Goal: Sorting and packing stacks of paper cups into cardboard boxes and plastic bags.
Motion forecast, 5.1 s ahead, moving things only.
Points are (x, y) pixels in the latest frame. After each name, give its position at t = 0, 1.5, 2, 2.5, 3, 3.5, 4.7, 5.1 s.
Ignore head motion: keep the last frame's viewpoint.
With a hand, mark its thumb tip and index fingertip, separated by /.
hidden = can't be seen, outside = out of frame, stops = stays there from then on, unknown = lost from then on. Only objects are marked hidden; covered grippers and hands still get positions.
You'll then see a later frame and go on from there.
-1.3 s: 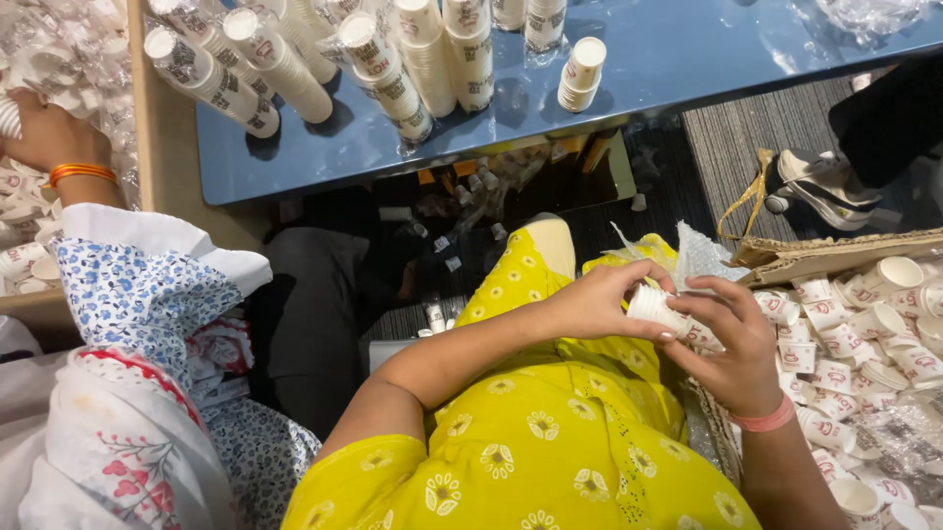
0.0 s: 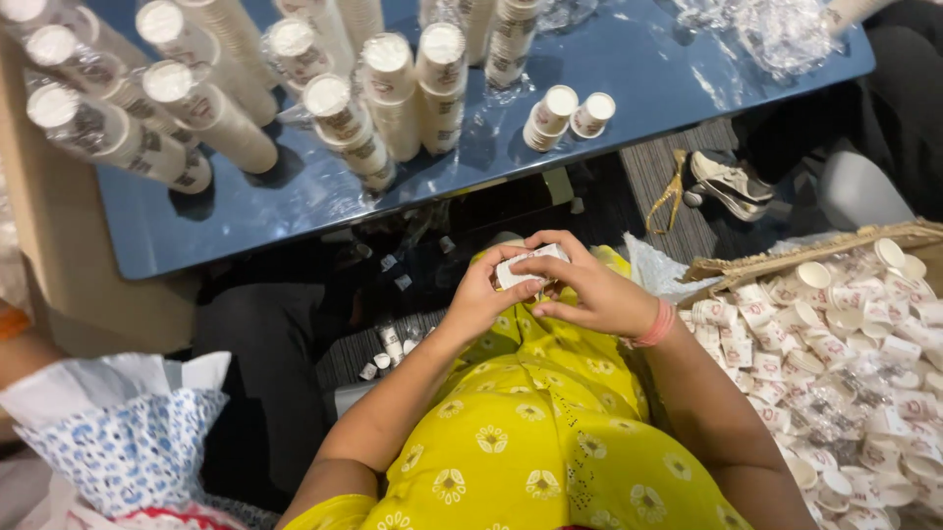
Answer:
few nested white paper cups: (530, 268) (515, 268) (525, 271) (510, 261) hidden hidden hidden hidden
left hand: (537, 284)/(532, 257) (515, 274)/(512, 260) (523, 267)/(528, 253) (505, 263)/(509, 247) (481, 220)/(485, 211) (475, 230)/(473, 226) (504, 246)/(504, 241) (525, 258)/(526, 254)
right hand: (543, 302)/(529, 255) (587, 111)/(585, 84) (532, 295)/(519, 267) (589, 119)/(587, 97) (609, 172)/(608, 172) (849, 294)/(848, 295) (685, 327)/(696, 308) (791, 328)/(802, 321)

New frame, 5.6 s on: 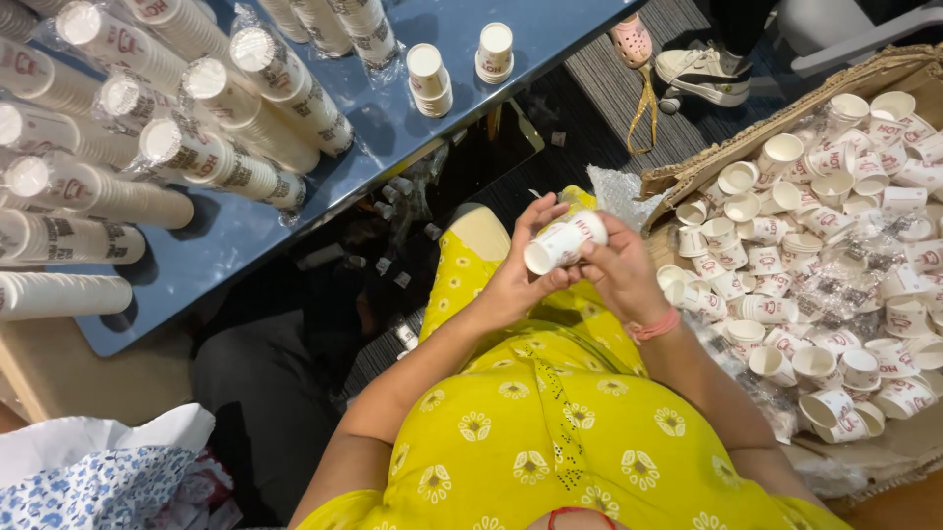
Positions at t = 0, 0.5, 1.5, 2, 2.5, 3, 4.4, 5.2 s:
short stack of small paper cups: (495, 53) (495, 53) (495, 53) (495, 53) (495, 53) (495, 53) (495, 53) (481, 85)
nested paper cups with red print: (566, 243) (498, 247) (482, 267) (467, 247) (450, 255) (472, 252) (469, 255) hidden
left hand: (571, 269)/(550, 197) (515, 255)/(505, 231) (520, 284)/(504, 258) (498, 252)/(480, 235) (478, 259)/(462, 243) (500, 259)/(493, 248) (405, 236)/(462, 215) (450, 134)/(402, 83)
right hand: (586, 242)/(572, 219) (533, 272)/(523, 259) (564, 237)/(553, 203) (526, 223)/(518, 206) (528, 70)/(503, 52) (501, 168)/(489, 111) (479, 284)/(456, 258) (475, 106)/(473, 44)

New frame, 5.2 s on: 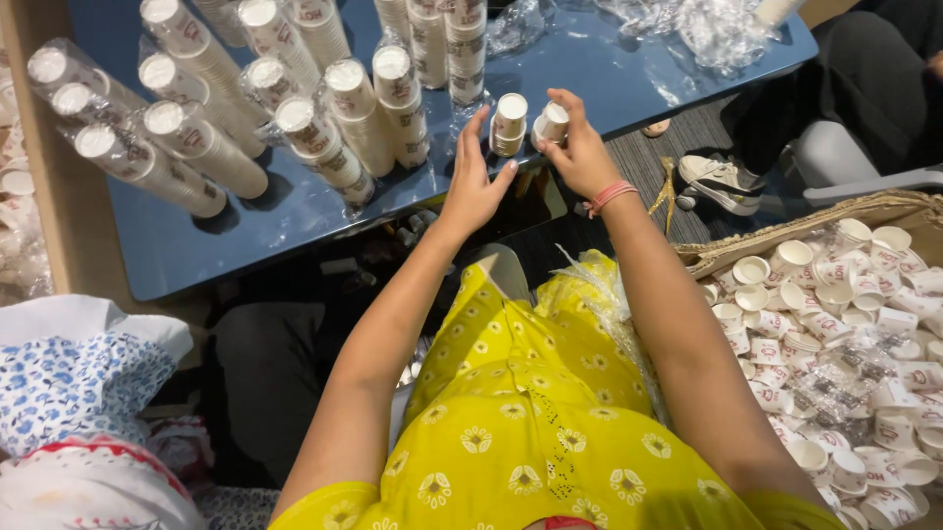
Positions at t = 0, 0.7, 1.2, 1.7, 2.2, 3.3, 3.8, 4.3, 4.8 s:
short stack of small paper cups: (508, 125) (529, 130) (522, 132) (522, 132) (522, 132) (522, 132) (522, 132) (522, 132) (533, 119)
short stack of small paper cups: (550, 127) (556, 128) (556, 128) (556, 128) (556, 128) (556, 128) (556, 128) (570, 122) (573, 118)
small white paper cup: hidden hidden hidden (770, 318) (582, 291) (492, 124) (489, 121) (516, 95) hidden
small white paper cup: hidden hidden hidden hidden (592, 328) (612, 132) (564, 117) (565, 117) hidden
left hand: (513, 162)/(484, 108) (537, 158)/(513, 101) (535, 159)/(511, 99) (531, 164)/(500, 109) (575, 311)/(588, 268) (508, 135)/(483, 86) (508, 130)/(479, 102) (535, 102)/(517, 69) (537, 134)/(522, 104)
right hand: (539, 144)/(552, 90) (640, 210)/(680, 153) (673, 330)/(704, 296) (741, 322)/(762, 305) (574, 329)/(566, 281) (639, 109)/(623, 101) (552, 129)/(558, 83) (548, 141)/(566, 98) (544, 149)/(560, 103)

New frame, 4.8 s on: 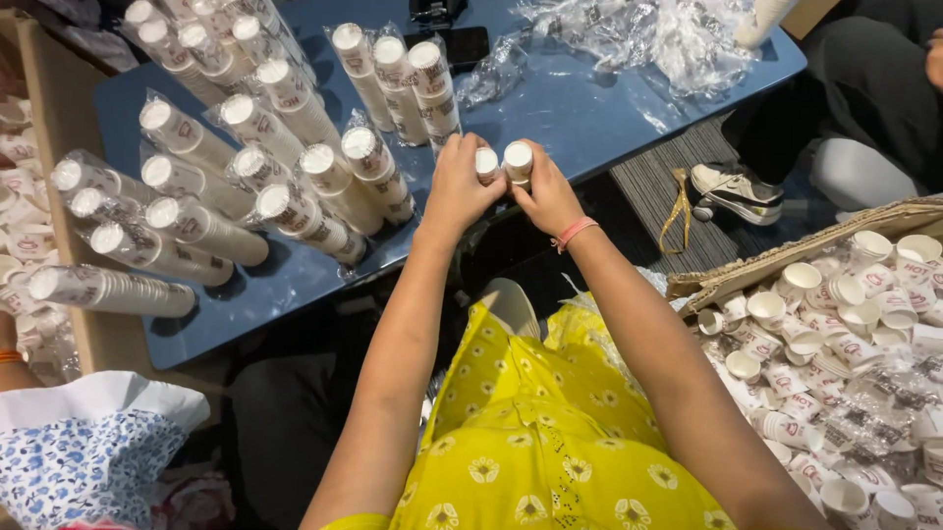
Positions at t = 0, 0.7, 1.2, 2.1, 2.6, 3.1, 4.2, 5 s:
larger nested white paper cups: hidden hidden hidden (821, 370) (596, 329) (657, 330) hidden hidden
bunch of small nested paper cups: hidden hidden hidden hidden (599, 297) (546, 310) (552, 335) (469, 298)
left hand: (501, 175)/(483, 150) (503, 198)/(450, 133) (493, 193)/(440, 136) (531, 316)/(510, 267) (579, 310)/(611, 312) (538, 296)/(551, 285) (549, 350)/(549, 316) (451, 301)/(463, 281)
right hand: (514, 185)/(521, 142) (589, 224)/(611, 167) (717, 319)/(759, 291) (825, 362)/(849, 348) (595, 332)/(608, 321) (652, 342)/(675, 341) (557, 362)/(554, 325) (517, 171)/(506, 125)

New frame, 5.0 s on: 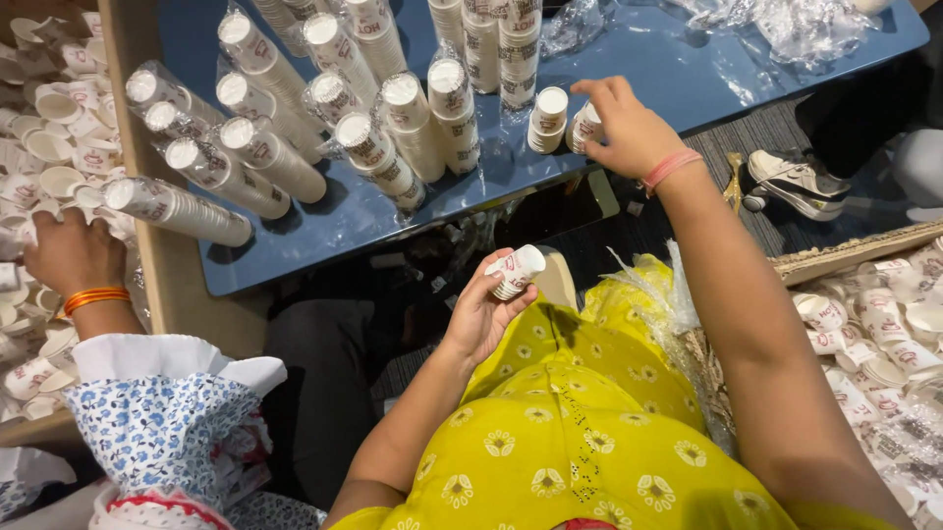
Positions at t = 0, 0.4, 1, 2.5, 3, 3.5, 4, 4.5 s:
bunch of small nested paper cups: (516, 272) (547, 265) (544, 278) (521, 271) (516, 273) (540, 283) (547, 280) (510, 267)
left hand: (498, 272)/(511, 253) (531, 257)/(541, 241) (536, 278)/(540, 254) (505, 258)/(524, 254) (495, 267)/(516, 255) (510, 264)/(537, 255) (533, 283)/(538, 261) (498, 273)/(504, 259)
right hand: (586, 145)/(582, 93) (567, 275)/(552, 248) (560, 298)/(551, 268) (592, 166)/(604, 134) (588, 154)/(589, 116) (546, 304)/(530, 264) (557, 302)/(549, 265) (535, 105)/(529, 64)

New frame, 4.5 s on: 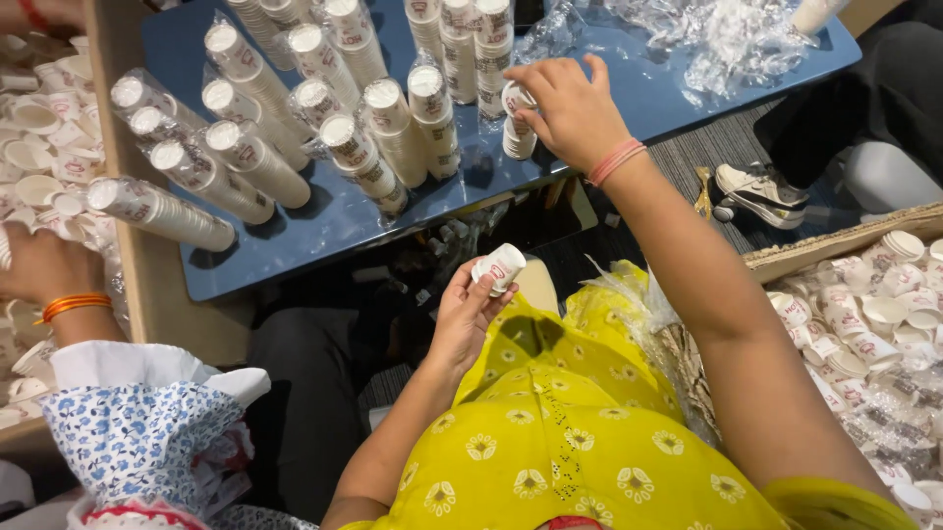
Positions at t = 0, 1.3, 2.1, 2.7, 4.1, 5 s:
short stack of small paper cups: (519, 130) (519, 130) (545, 124) (582, 129) stops
short stack of small paper cups: hidden (579, 133) (580, 129) (617, 132) stops
bunch of small nested paper cups: (498, 269) (503, 207) hidden hidden hidden hidden
left hand: (486, 274)/(492, 261) (523, 225)/(494, 194) (559, 136)/(534, 106) (579, 171)/(540, 91) (610, 323)/(606, 272) (610, 336)/(620, 313)
right hand: (521, 110)/(515, 71) (574, 137)/(568, 94) (561, 153)/(605, 91) (668, 224)/(729, 161) (732, 388)/(740, 360) (860, 375)/(874, 378)

